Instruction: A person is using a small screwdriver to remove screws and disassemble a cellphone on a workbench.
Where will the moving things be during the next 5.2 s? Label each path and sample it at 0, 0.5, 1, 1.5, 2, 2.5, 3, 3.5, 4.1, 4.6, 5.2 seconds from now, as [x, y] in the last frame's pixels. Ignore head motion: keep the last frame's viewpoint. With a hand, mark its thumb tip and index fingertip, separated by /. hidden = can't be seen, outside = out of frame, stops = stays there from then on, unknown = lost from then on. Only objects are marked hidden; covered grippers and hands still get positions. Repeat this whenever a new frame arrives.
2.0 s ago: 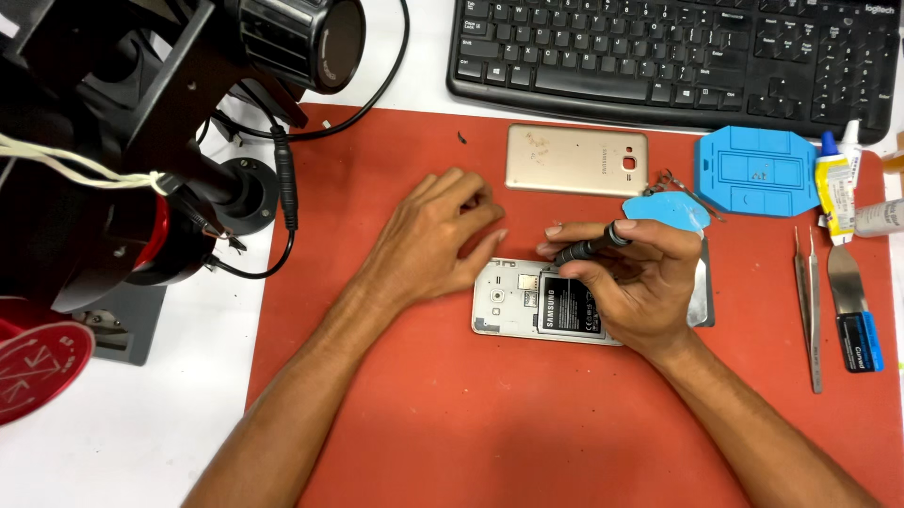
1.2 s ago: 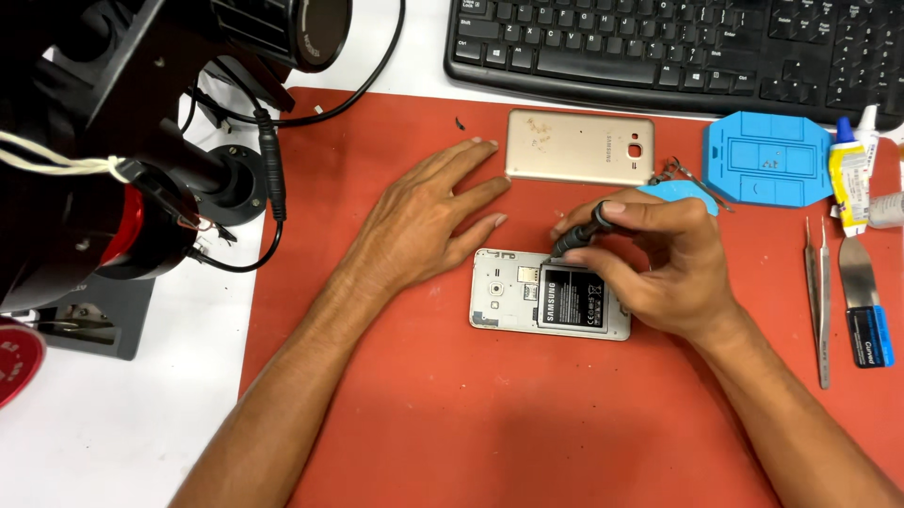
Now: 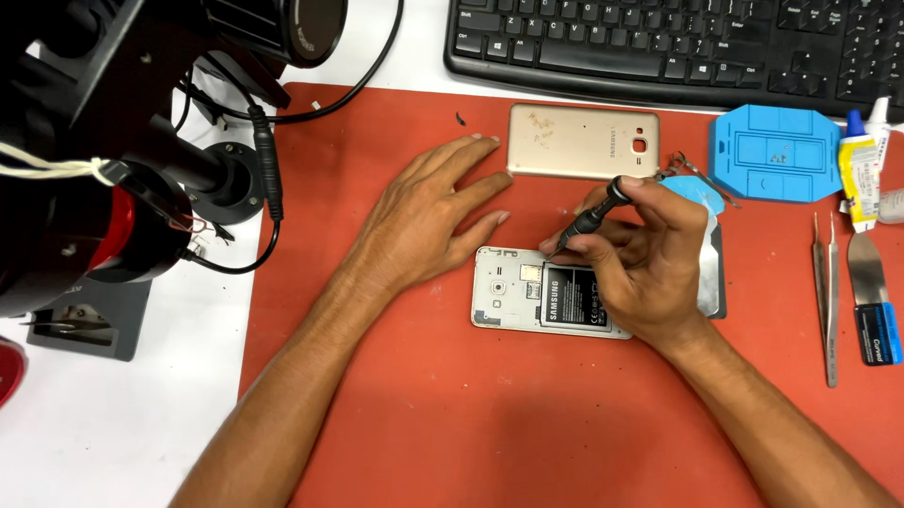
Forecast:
small black precision screwdriver: [589, 220] [578, 248] [576, 247] [582, 239] [578, 239] [586, 241] [569, 250] [569, 251] [579, 237] [685, 189] [854, 136]
right hand: [579, 236]/[625, 193] [555, 276]/[606, 241] [558, 270]/[595, 227] [569, 270]/[615, 220] [568, 268]/[599, 221] [555, 280]/[607, 210] [579, 260]/[596, 237] [555, 273]/[592, 242] [559, 264]/[606, 218] [643, 220]/[726, 128] [806, 143]/[813, 134]

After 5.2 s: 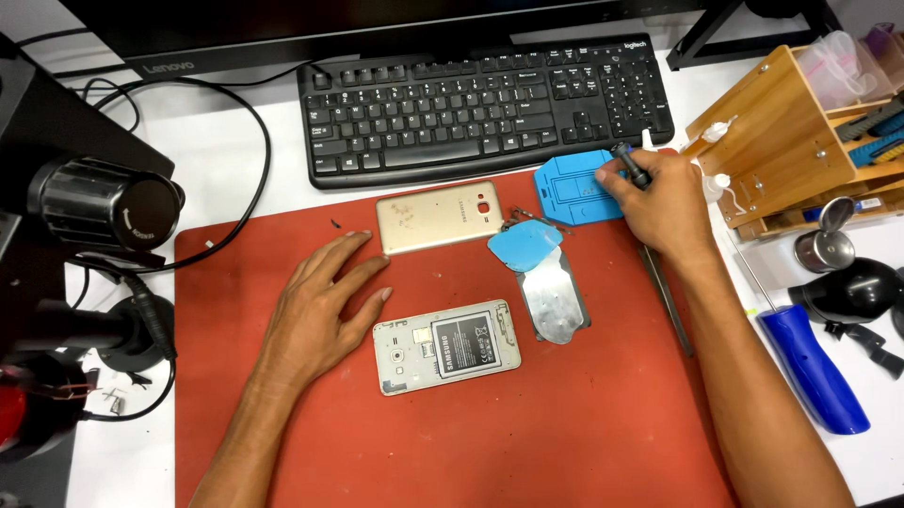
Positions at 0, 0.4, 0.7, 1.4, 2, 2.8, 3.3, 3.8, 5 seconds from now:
small black precision screwdriver: [631, 167] [626, 179] [611, 185] [567, 230] [463, 294] [483, 255] [481, 262] [481, 263] [436, 299]
left hand: [381, 293]/[384, 264] [381, 293]/[385, 265] [382, 294]/[385, 265] [385, 296]/[382, 270] [418, 312]/[419, 304] [411, 299]/[420, 296] [411, 299]/[419, 300] [412, 300]/[418, 301] [394, 296]/[382, 286]
right hand: [605, 178]/[607, 171] [601, 188]/[602, 182] [603, 191]/[603, 181] [549, 230]/[534, 223] [430, 298]/[419, 307] [486, 248]/[513, 202] [477, 261]/[516, 230] [475, 262]/[516, 233] [434, 314]/[447, 273]

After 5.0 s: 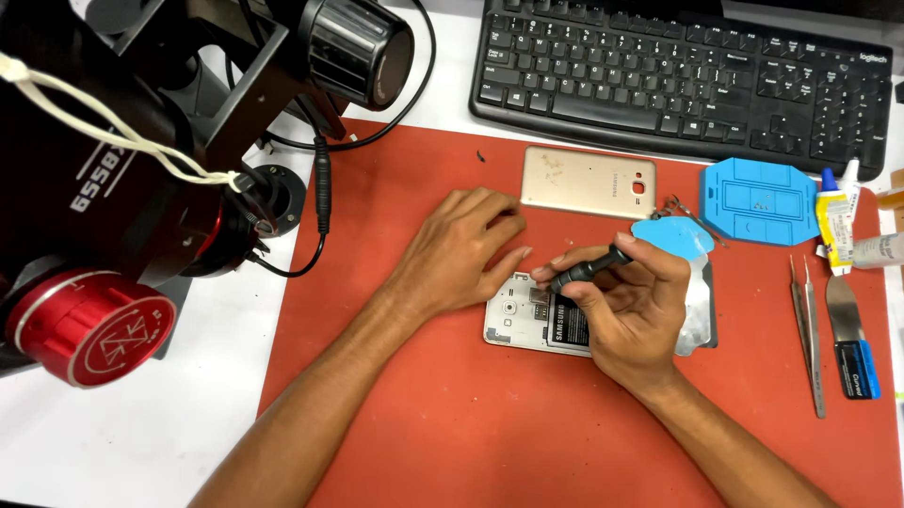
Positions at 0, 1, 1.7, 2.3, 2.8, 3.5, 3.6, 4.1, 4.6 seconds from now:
small black precision screwdriver: [588, 268] [551, 294] [552, 301] [546, 292] [545, 290] [549, 292] [540, 296] [549, 291] [545, 297]
left hand: [526, 248]/[517, 234] [520, 250]/[524, 225] [518, 250]/[520, 226] [517, 251]/[522, 226] [519, 250]/[522, 225] [520, 249]/[522, 224] [520, 253]/[522, 227] [519, 245]/[519, 219] [513, 237]/[513, 199]
right hand: [572, 281]/[619, 246] [534, 310]/[563, 268] [529, 304]/[530, 284] [534, 310]/[548, 277] [538, 312]/[557, 278] [535, 313]/[568, 272] [521, 339]/[543, 281] [533, 313]/[561, 274] [530, 315]/[544, 283]

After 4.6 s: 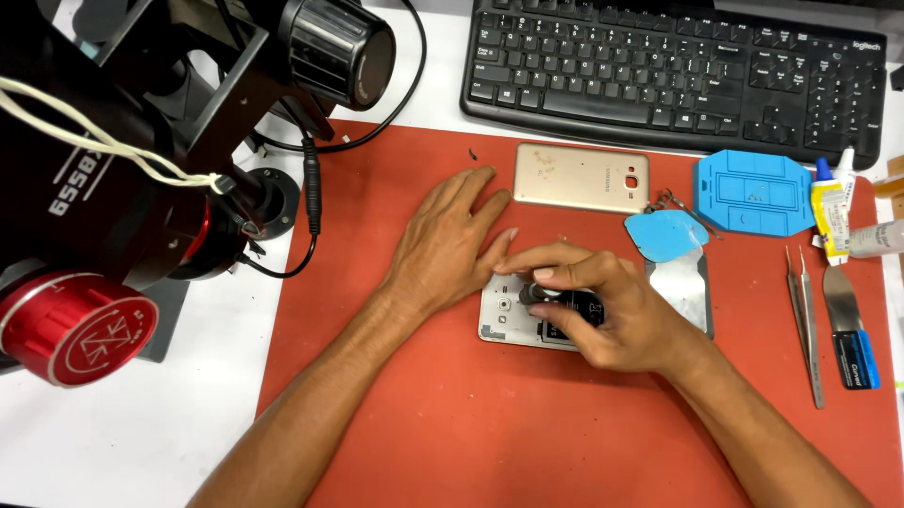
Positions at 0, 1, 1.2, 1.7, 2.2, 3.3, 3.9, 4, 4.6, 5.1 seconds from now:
small black precision screwdriver: [537, 291] [540, 289] [534, 287] [533, 290] [534, 287] [791, 159] [805, 179] [789, 183] [784, 175] [633, 229]
left hand: [508, 232]/[507, 195] [508, 233]/[507, 196] [507, 233]/[506, 195] [507, 231]/[506, 196] [505, 231]/[505, 196] [504, 232]/[504, 196] [511, 230]/[507, 195] [509, 231]/[505, 196] [509, 230]/[507, 194] [560, 257]/[567, 235]
right hand: [523, 309]/[536, 277] [520, 308]/[548, 271] [523, 317]/[541, 272] [524, 306]/[535, 278] [519, 302]/[531, 274] [739, 168]/[750, 170] [767, 196]/[771, 191] [767, 199]/[767, 191] [781, 197]/[782, 187] [597, 241]/[592, 262]

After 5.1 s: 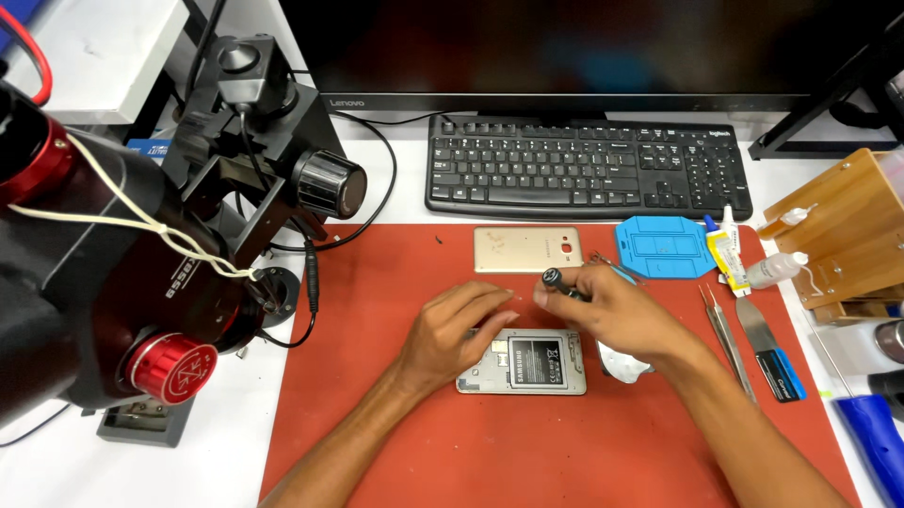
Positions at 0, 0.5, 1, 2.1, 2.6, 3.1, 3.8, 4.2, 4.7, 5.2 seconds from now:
small black precision screwdriver: [564, 285] [542, 293] [549, 290] [542, 321] [530, 392] [526, 395] [531, 371] [548, 351] stops
left hand: [511, 313]/[514, 295] [499, 315]/[508, 313] [496, 319]/[504, 320] [470, 298]/[461, 282] [467, 303]/[467, 290] [465, 303]/[463, 303] [473, 308]/[471, 301] [474, 309]/[472, 303] [481, 334]/[480, 315] [480, 333]/[479, 316]
right hand: [539, 298]/[538, 315] [520, 312]/[523, 324] [515, 312]/[519, 315] [517, 329]/[500, 324] [525, 388]/[512, 380] [535, 390]/[514, 386] [513, 378]/[512, 389] [530, 356]/[522, 365] [545, 352]/[568, 298] [539, 358]/[558, 315]

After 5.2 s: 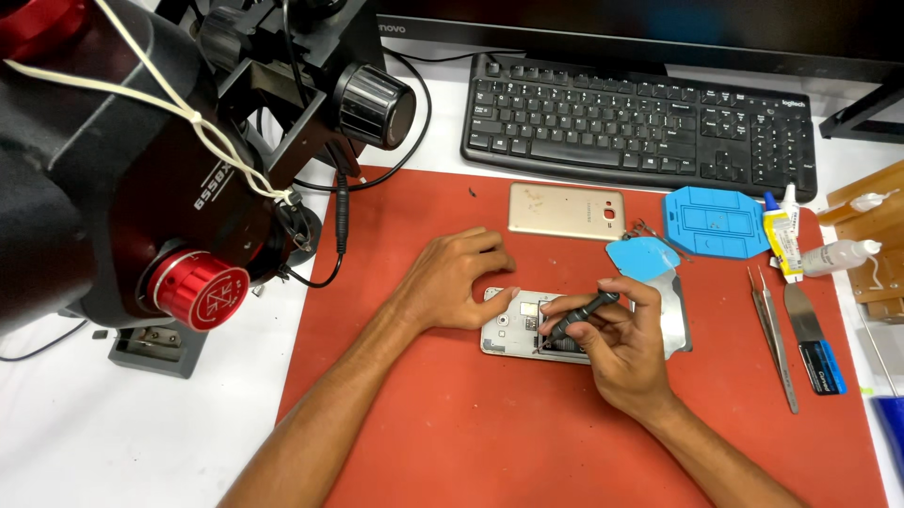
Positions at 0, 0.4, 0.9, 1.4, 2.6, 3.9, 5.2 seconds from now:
small black precision screwdriver: [579, 315] [581, 313] [574, 322] [559, 342] [554, 345] [559, 328] [551, 335]
left hand: [512, 293]/[512, 275] [513, 296]/[513, 274] [514, 290]/[513, 272] [493, 247]/[483, 226] [498, 249]/[489, 211] [505, 235]/[487, 212] [505, 234]/[488, 213]
right hand: [574, 324]/[600, 282] [575, 322]/[601, 278] [573, 332]/[595, 294] [561, 354]/[569, 335] [550, 353]/[548, 330] [553, 339]/[562, 301] [547, 349]/[544, 329]

